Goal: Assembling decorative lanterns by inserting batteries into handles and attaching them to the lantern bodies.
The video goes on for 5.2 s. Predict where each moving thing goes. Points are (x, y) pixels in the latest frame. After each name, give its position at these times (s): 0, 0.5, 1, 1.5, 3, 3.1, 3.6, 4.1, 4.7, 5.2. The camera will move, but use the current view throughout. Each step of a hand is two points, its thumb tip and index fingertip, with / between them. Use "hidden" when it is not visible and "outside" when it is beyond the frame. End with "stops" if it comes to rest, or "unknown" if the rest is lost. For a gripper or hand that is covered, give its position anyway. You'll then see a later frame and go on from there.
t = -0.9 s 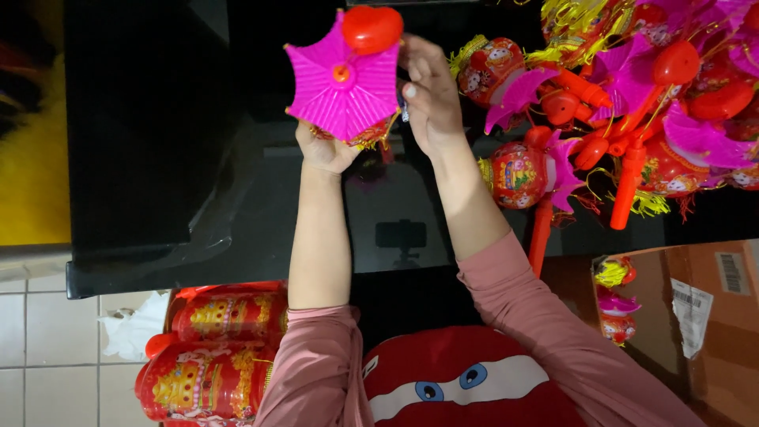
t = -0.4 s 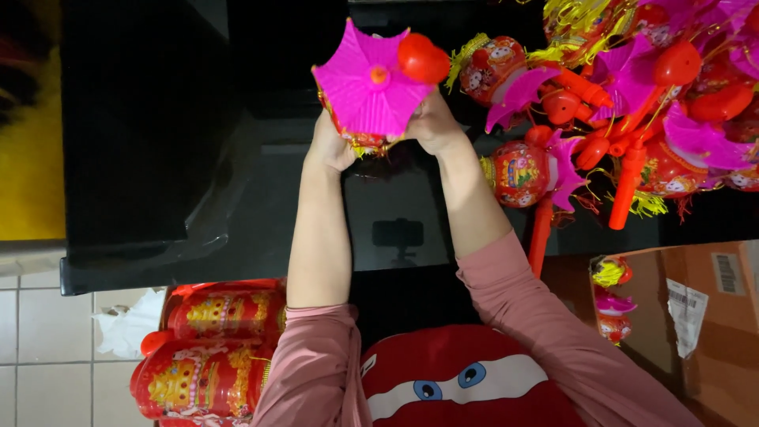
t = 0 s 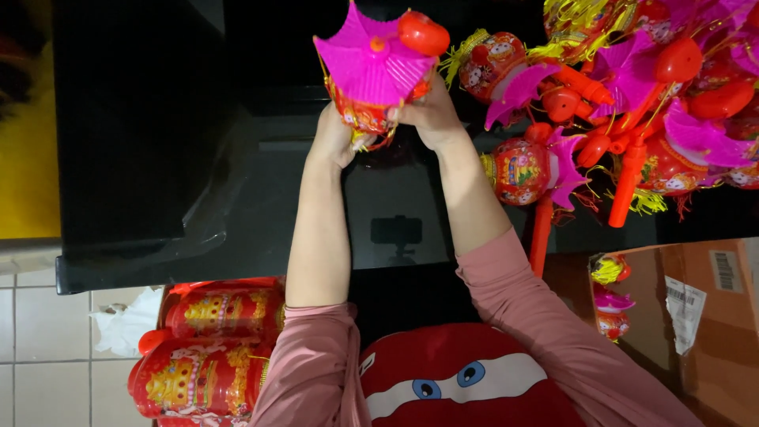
red lantern with pink roof and handle: (374, 83) (378, 81) (421, 42) (421, 43) (424, 42) (425, 42) (421, 42) (410, 50) (392, 61) (401, 55)
left hand: (365, 98)/(359, 116) (358, 82)/(366, 110) (356, 75)/(355, 83) (380, 97)/(372, 105) (372, 90)/(370, 86) (367, 89)/(365, 81) (376, 94)/(368, 72) (335, 83)/(337, 55) (338, 81)/(327, 64) (340, 77)/(341, 75)
right hand: (384, 112)/(388, 78) (388, 115)/(388, 66) (430, 67)/(447, 35) (431, 68)/(443, 37) (438, 68)/(444, 28) (440, 68)/(443, 26) (433, 67)/(439, 30) (413, 79)/(428, 35) (391, 88)/(406, 47) (403, 81)/(417, 43)

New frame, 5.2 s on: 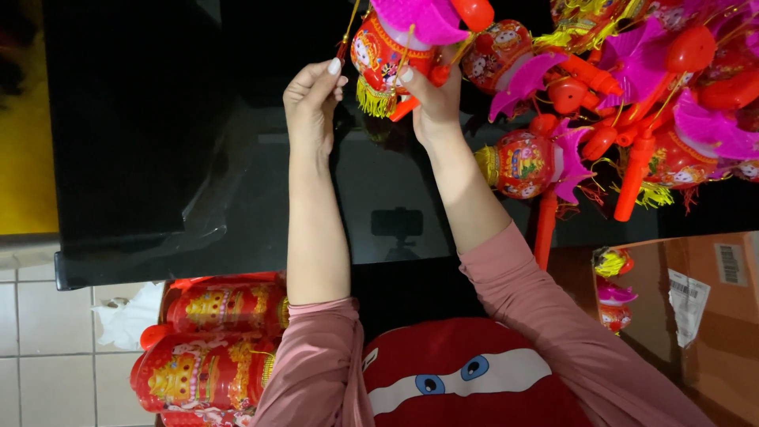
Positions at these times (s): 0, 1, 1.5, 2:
red lantern with pink roof and handle: (401, 44) (351, 42) (316, 48) (336, 57)
left hand: (337, 67)/(338, 65) (336, 77)/(330, 39) (290, 75)/(328, 46) (300, 78)/(344, 53)
right hand: (403, 71)/(417, 31) (389, 66)/(392, 64) (368, 91)/(371, 66) (383, 69)/(384, 59)

